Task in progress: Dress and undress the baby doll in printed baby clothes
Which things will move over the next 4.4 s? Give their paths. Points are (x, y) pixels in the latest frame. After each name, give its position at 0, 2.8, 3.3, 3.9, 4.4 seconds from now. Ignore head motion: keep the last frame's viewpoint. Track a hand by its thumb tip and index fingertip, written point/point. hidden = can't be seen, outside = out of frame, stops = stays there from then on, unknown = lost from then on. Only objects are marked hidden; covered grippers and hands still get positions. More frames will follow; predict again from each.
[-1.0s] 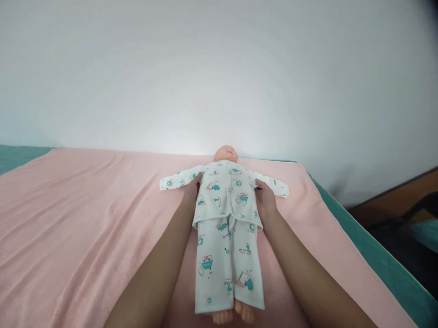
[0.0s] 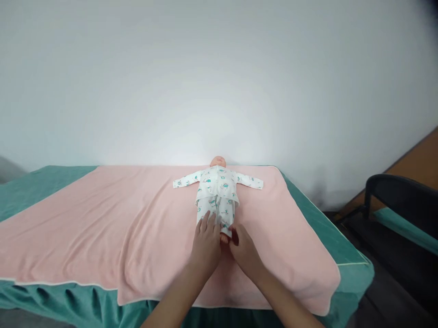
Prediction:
cream baby shirt with faint print: hidden (215, 265) (260, 237) (289, 218) (297, 219)
cream baby pants with faint print: hidden (220, 261) (262, 234) (291, 215) (306, 219)
left hand: (216, 236)/(223, 225) (213, 247)/(216, 240) (233, 232)/(234, 209) (216, 215)/(219, 213) (205, 176)/(209, 173)

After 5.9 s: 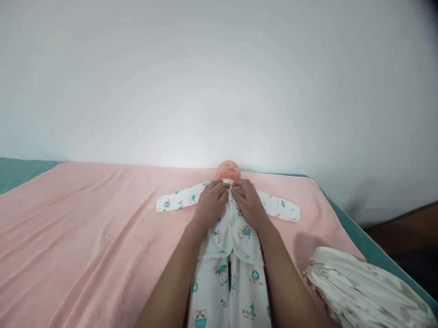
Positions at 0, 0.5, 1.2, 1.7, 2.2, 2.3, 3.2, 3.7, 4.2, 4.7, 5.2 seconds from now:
baby doll with white cloth body: (229, 219) (229, 219) (229, 219) (229, 219) (229, 219) (229, 219) (229, 219) (237, 217) (241, 218) (237, 215) (228, 203)
white baby shirt with teal print: (229, 219) (229, 220) (229, 219) (229, 224) (263, 209) (265, 209) (197, 213) (199, 220) (200, 223) (196, 228) (269, 221)
left hand: (226, 191)/(232, 187) (233, 200)/(235, 200) (235, 210)/(237, 207) (230, 218)/(234, 220) (186, 185)/(185, 191) (181, 186)/(179, 189) (186, 194)/(187, 193) (183, 196)/(188, 189) (174, 211)/(176, 196) (185, 239)/(191, 226) (268, 200)/(265, 193)
right hand: (234, 191)/(231, 186) (232, 193)/(231, 198) (250, 181)/(241, 182) (230, 207)/(229, 218) (277, 188)/(272, 187) (277, 190)/(274, 189) (220, 197)/(217, 186) (199, 201)/(197, 193) (206, 196)/(201, 191) (240, 190)/(234, 186) (269, 201)/(264, 192)

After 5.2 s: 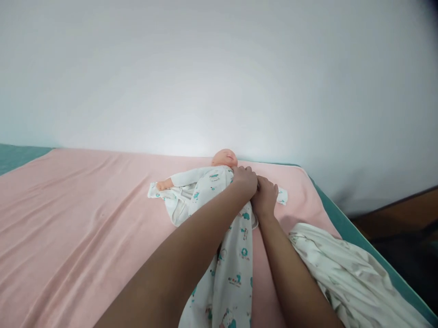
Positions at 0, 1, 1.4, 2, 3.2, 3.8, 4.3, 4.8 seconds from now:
baby doll with white cloth body: (218, 190) (197, 189) (202, 192) (209, 196) stops
white baby shirt with teal print: (255, 206) (242, 198) (248, 203) stops
white baby pants with teal print: (226, 264) (226, 264) (226, 264) (204, 253) (206, 268) (210, 269) (209, 253) (211, 263)
left hand: (253, 185)/(251, 179) (231, 176)/(236, 172) (231, 181)/(234, 176) (199, 183)/(197, 178) (194, 232)/(193, 212) (179, 239)/(176, 241) (189, 225)/(185, 224) (191, 288)/(186, 277)
right hand: (254, 186)/(251, 178) (265, 188)/(268, 181) (275, 181)/(279, 178) (207, 200)/(215, 175) (216, 237)/(219, 242) (216, 238)/(231, 241) (220, 233)/(228, 228) (226, 260)/(221, 259)

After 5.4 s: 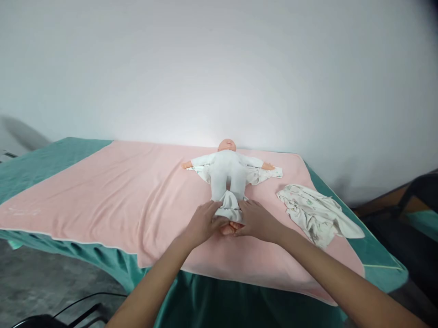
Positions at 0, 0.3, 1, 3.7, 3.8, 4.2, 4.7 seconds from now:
baby doll with white cloth body: (228, 169) (228, 169) (228, 169) (159, 164) (160, 163) (158, 160) (153, 159)
white baby shirt with teal print: (253, 174) (253, 174) (253, 174) (253, 174) (253, 174) (232, 177) (222, 184)
white baby pants with teal print: (229, 208) (229, 211) (202, 226) (181, 206) stops
left hand: (224, 221)/(225, 207) (230, 238)/(227, 216) (172, 218)/(185, 210) (150, 153)/(150, 163) (149, 153)/(148, 156) (152, 151)/(154, 156) (183, 203)/(177, 187)
right hand: (232, 234)/(235, 215) (233, 238)/(236, 223) (193, 215)/(196, 216) (170, 148)/(176, 147) (181, 148)/(187, 147) (224, 163)/(230, 167) (224, 198)/(231, 200)

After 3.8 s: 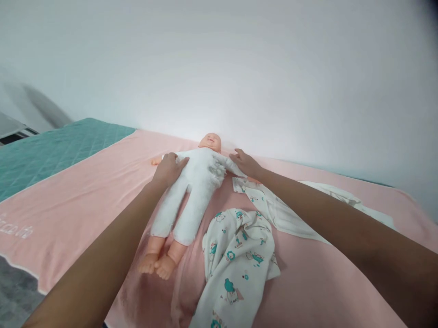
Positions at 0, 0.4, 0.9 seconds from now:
baby doll with white cloth body: (201, 174) (202, 173) (209, 185)
white baby shirt with teal print: (291, 211) (309, 213) (334, 256)
left hand: (189, 158)/(183, 160) (194, 158)/(193, 162) (262, 285)/(246, 244)
right hand: (232, 155)/(235, 152) (297, 190)/(299, 194) (326, 276)/(335, 279)

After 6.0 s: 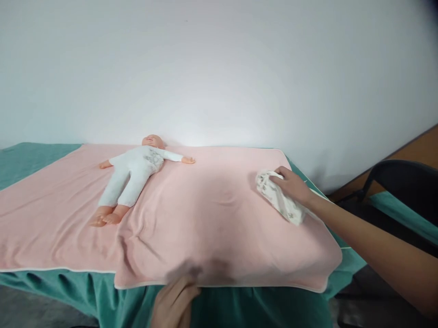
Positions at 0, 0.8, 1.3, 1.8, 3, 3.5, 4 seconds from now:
cream baby shirt with faint print: (280, 196) (205, 203) (214, 203) (290, 209) (197, 194) (207, 190) (207, 188)
cream baby pants with faint print: (287, 200) (283, 200) (297, 200) (331, 104) (309, 217) (324, 212) (324, 212)
right hand: (271, 178)/(274, 180) (254, 168)/(259, 174) (290, 191)/(294, 189) (306, 111)/(301, 102) (296, 203)/(288, 198) (203, 189)/(201, 168) unknown

